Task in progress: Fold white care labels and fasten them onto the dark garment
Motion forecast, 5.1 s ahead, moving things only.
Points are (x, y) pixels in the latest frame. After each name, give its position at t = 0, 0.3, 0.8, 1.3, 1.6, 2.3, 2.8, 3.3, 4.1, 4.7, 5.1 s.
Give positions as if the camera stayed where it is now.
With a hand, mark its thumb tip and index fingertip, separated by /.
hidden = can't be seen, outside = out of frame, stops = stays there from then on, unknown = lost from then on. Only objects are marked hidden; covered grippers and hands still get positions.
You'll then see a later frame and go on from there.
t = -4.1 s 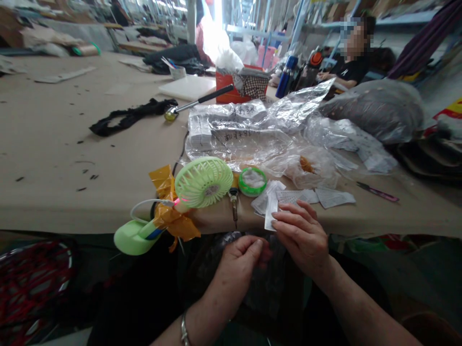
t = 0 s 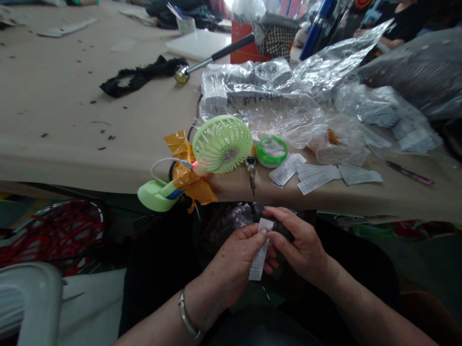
white care label stack: (260, 250) (255, 246) (251, 210) (251, 206) (251, 206) (248, 218) hidden hidden hidden hidden hidden
white care label stack: hidden hidden hidden hidden hidden (283, 168) (283, 169) (278, 205) (296, 216) (314, 228) (310, 233)
white care label: hidden hidden hidden hidden hidden hidden hidden (310, 177) (313, 196) hidden hidden
left hand: (273, 231)/(278, 241) (265, 225)/(270, 241) (251, 213)/(257, 212) (248, 202)/(254, 206) (248, 201)/(254, 204) (246, 209)/(252, 213) (254, 218)/(258, 218) (278, 192)/(289, 197) (301, 202)/(309, 205) (323, 214)/(323, 218) (319, 217)/(318, 222)
right hand: (271, 234)/(262, 214) (264, 221)/(263, 222) (257, 207)/(258, 212) (257, 201)/(256, 206) (256, 199)/(255, 204) (268, 207)/(264, 205) (284, 192)/(275, 185) (286, 224)/(277, 226) (313, 214)/(307, 212) (314, 243)/(308, 242) (348, 196)/(351, 180)

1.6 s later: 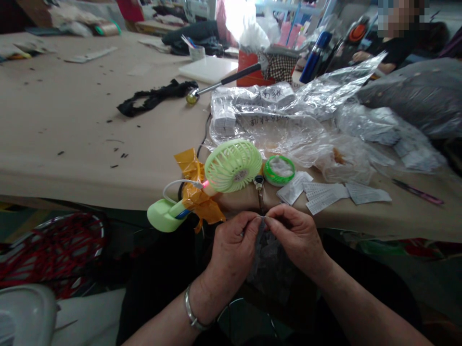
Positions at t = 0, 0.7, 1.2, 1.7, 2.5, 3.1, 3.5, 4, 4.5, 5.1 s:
white care label stack: (261, 227) (259, 240) hidden hidden hidden hidden hidden hidden hidden hidden
white care label stack: hidden (294, 189) (294, 189) (291, 228) (309, 239) (330, 253) (325, 257) (325, 257) (313, 256) (315, 266)
white care label: hidden hidden hidden (321, 197) (326, 218) hidden hidden hidden hidden hidden
white care label: hidden hidden hidden hidden (375, 192) (375, 192) (373, 193) (362, 233) hidden hidden
left hand: (259, 221)/(264, 225) (256, 230)/(262, 234) (264, 239)/(267, 239) (290, 212)/(300, 218) (313, 223)/(321, 226) (337, 237)/(337, 241) (332, 239)/(331, 245) (330, 238)/(334, 245) (324, 240)/(320, 243) (323, 247)/(331, 257)
right hand: (267, 220)/(266, 224) (280, 229)/(276, 227) (294, 212)/(285, 204) (299, 248)/(290, 250) (326, 236)/(320, 234) (330, 270)/(323, 268) (359, 216)/(362, 199) (364, 248)/(360, 244) (319, 272)/(307, 270) (330, 261)/(324, 242)

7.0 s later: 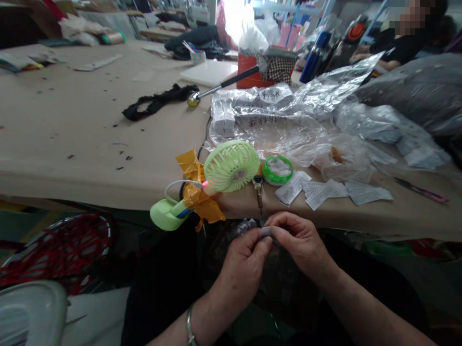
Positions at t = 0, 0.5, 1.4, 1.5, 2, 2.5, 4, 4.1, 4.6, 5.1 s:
white care label stack: (266, 234) (262, 223) (262, 224) (262, 228) hidden hidden hidden hidden hidden hidden
white care label stack: hidden hidden hidden (292, 187) (293, 187) (295, 221) (312, 242) (313, 243) (314, 247) (308, 248)
white care label: hidden hidden hidden hidden hidden (368, 191) (368, 191) (368, 191) (372, 196) (309, 247)
left hand: (272, 238)/(279, 246) (260, 224)/(266, 228) (258, 219)/(264, 229) (259, 223)/(265, 232) (262, 237)/(264, 230) (291, 213)/(305, 218) (320, 226)/(320, 229) (321, 227)/(319, 232) (321, 231)/(322, 238) (320, 232)/(317, 237)
right hand: (271, 229)/(271, 234) (266, 219)/(263, 222) (266, 217)/(263, 220) (268, 223)/(265, 222) (294, 209)/(287, 198) (303, 240)/(296, 241) (345, 231)/(346, 212) (356, 215)/(364, 193) (373, 218)/(367, 210) (313, 267)/(304, 265)

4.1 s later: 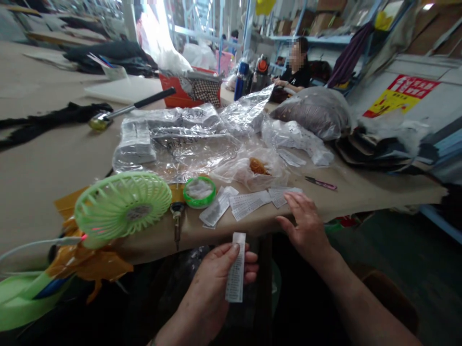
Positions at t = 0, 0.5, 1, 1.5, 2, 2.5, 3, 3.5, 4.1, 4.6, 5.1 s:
white care label stack: (235, 267) (238, 272) (227, 278) (225, 283) (227, 302) (229, 312) (216, 304) (208, 304) (179, 278) (172, 270) (172, 267)
white care label: (284, 196) (286, 201) (230, 275) hidden hidden hidden hidden hidden hidden hidden hidden
left hand: (246, 245)/(248, 249) (247, 249)/(250, 255) (241, 253)/(241, 258) (237, 256)/(242, 260) (243, 274)/(250, 289) (247, 284)/(251, 312) (232, 276)/(241, 285) (223, 275)/(232, 285) (190, 277)/(200, 279) (173, 265)/(182, 267) (173, 261)/(182, 263)
right hand: (276, 222)/(278, 201) (290, 220)/(283, 215) (239, 294)/(229, 296) (241, 291)/(236, 278) (238, 271)/(239, 266) (241, 302)/(233, 286) (233, 287)/(225, 260) (228, 270)/(225, 258) (193, 270)/(195, 277) (185, 258)/(182, 264) (186, 253)/(183, 259)

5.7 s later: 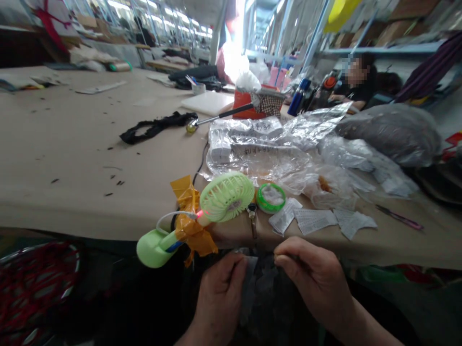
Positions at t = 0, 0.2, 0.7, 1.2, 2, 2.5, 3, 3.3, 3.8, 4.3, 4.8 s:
white care label stack: (284, 217) (284, 217) (288, 215) (292, 226) (294, 277) (309, 285) (307, 287) (309, 291) (312, 290) (301, 291) (305, 301)
white care label: hidden hidden hidden (315, 215) (319, 226) (314, 283) hidden hidden hidden hidden hidden
white care label: hidden hidden hidden hidden hidden (359, 221) (359, 221) (355, 222) (350, 253) hidden hidden
left hand: (247, 261)/(251, 268) (244, 262)/(247, 254) (249, 272)/(253, 270) (278, 272)/(284, 278) (296, 256)/(300, 257) (306, 260)/(316, 265) (310, 265)/(312, 266) (312, 268)/(313, 270) (315, 267)/(317, 271) (303, 266)/(310, 270) (312, 274)/(320, 287)
right hand: (279, 254)/(275, 255) (284, 217)/(277, 204) (289, 234)/(285, 226) (297, 246)/(291, 246) (317, 240)/(312, 236) (314, 304)/(308, 310) (343, 270)/(342, 250) (356, 244)/(351, 231) (358, 273)/(353, 267) (305, 308)/(297, 311) (311, 280)/(306, 267)

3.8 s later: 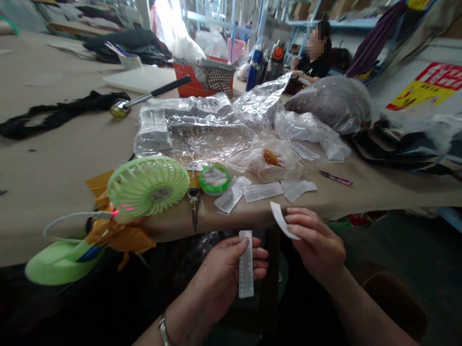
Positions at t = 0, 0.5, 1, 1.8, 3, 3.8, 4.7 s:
white care label stack: (245, 263) (235, 267) (236, 276) (232, 290) (211, 284) (186, 249) (185, 244)
left hand: (255, 241)/(259, 243) (244, 242)/(250, 245) (250, 248)/(257, 258) (252, 263)/(254, 286) (230, 253)/(235, 270) (195, 247)/(204, 247) (190, 240)/(200, 242)
right hand: (290, 236)/(284, 233) (246, 280)/(239, 284) (250, 253)/(248, 243) (248, 271)/(237, 260) (228, 251)/(228, 249) (201, 241)/(199, 246) (200, 235)/(198, 238)

